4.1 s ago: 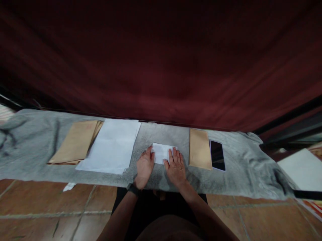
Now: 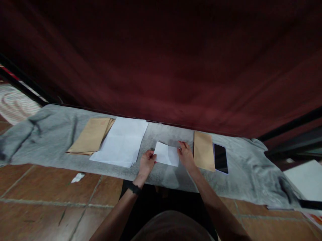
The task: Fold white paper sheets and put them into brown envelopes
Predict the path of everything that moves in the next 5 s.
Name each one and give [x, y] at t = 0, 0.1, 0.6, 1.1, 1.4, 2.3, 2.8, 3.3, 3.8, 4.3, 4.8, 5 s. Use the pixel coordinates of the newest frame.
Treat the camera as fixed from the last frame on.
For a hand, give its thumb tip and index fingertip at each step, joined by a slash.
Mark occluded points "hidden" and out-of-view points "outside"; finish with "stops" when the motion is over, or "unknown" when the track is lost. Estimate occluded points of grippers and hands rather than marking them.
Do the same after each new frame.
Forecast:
left hand: [157, 155]/[156, 156] [156, 156]/[157, 156] [169, 159]/[169, 150] [167, 161]/[165, 149] [167, 161]/[165, 149] [159, 158]/[158, 148] [163, 165]/[164, 154] [162, 164]/[162, 152] [162, 164]/[161, 152] [161, 167]/[160, 156] unknown
right hand: [178, 148]/[177, 142] [174, 152]/[173, 145] [170, 160]/[168, 150] [173, 161]/[176, 150] [174, 160]/[178, 151] [173, 162]/[178, 152] [172, 163]/[177, 152] [173, 162]/[178, 152] [170, 163]/[172, 153] [174, 163]/[177, 153] [174, 163]/[177, 153] [178, 159]/[177, 151]

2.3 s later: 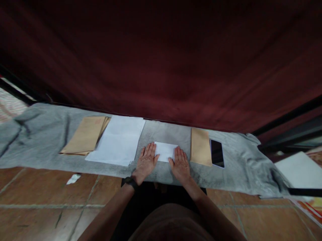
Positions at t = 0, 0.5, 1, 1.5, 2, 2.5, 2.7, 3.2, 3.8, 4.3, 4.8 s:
left hand: [158, 155]/[156, 145] [161, 162]/[162, 152] [160, 162]/[160, 150] [160, 161]/[159, 150] [159, 164]/[158, 154] unknown
right hand: [171, 159]/[176, 149] [170, 159]/[175, 149] [171, 159]/[176, 148] [168, 160]/[170, 150] [172, 160]/[175, 150] [172, 160]/[175, 150] [176, 156]/[175, 148] [173, 158]/[173, 155] [178, 151]/[178, 143] [171, 160]/[170, 151] [173, 161]/[176, 151]

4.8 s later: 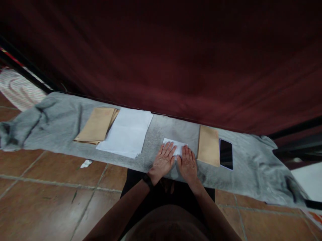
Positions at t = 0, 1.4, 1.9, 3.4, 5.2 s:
left hand: [173, 157]/[175, 147] [170, 153]/[170, 142] [175, 162]/[179, 153] [173, 153]/[170, 141] [161, 159]/[170, 154]
right hand: [179, 158]/[183, 147] [177, 164]/[183, 154] [178, 165]/[183, 154] [183, 147]/[183, 141] unknown

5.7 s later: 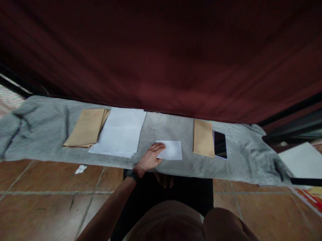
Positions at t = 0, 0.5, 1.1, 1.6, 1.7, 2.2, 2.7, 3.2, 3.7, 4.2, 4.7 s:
folded white paper: [169, 150] [169, 150] [170, 149] [170, 149] [170, 150] [169, 150] [169, 149] [168, 150] [168, 150] [169, 141] [170, 147]
left hand: [159, 158]/[166, 150] [162, 160]/[167, 151] [168, 156]/[171, 147] [167, 155]/[165, 143] [167, 155]/[165, 143] [168, 156]/[166, 143] [168, 156]/[166, 143] [163, 155]/[160, 142] [162, 154]/[159, 143] [157, 152]/[151, 139] [166, 159]/[168, 146]

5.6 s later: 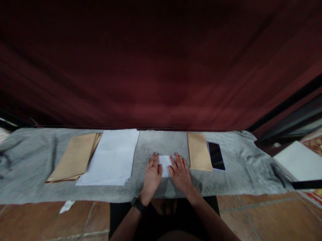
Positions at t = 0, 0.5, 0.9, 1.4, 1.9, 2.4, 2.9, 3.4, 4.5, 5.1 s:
left hand: [159, 165]/[158, 155] [156, 159]/[158, 156] [154, 160]/[156, 158] [169, 177]/[167, 163] [165, 176]/[165, 164] [172, 182]/[172, 168] [170, 187]/[170, 171] [169, 186]/[171, 171] [157, 166]/[156, 164] [160, 174]/[160, 171]
right hand: [170, 168]/[171, 158] [171, 168]/[171, 158] [169, 170]/[168, 160] [172, 171]/[172, 160] [174, 172]/[177, 160] [175, 173]/[176, 161] [176, 166]/[175, 157] [175, 158]/[172, 159] [174, 163]/[174, 161] [173, 165]/[172, 165]

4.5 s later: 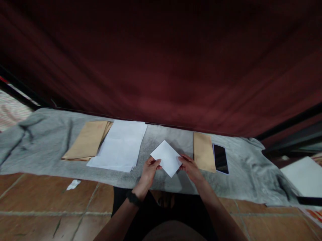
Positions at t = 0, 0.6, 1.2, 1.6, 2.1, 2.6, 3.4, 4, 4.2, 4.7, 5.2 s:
folded white paper: [167, 159] [170, 160] [171, 162] [169, 163] [173, 153] [170, 163] [169, 161] [170, 159] [170, 159] stops
left hand: [163, 159]/[161, 158] [164, 167]/[164, 164] [161, 164]/[161, 162] [158, 157]/[158, 155] [157, 157]/[160, 156] [156, 171]/[163, 167] [166, 170]/[170, 165] [169, 165]/[173, 154] [167, 165]/[170, 153] [165, 164]/[164, 152] [169, 167]/[169, 156]
right hand: [179, 159]/[178, 157] [178, 161]/[176, 161] [181, 160]/[181, 159] [179, 164]/[179, 165] [185, 155]/[182, 153] [172, 169]/[170, 160] [176, 168]/[175, 159] [173, 165]/[171, 155] [171, 165]/[171, 155] [174, 165]/[177, 155] [175, 166]/[179, 155]

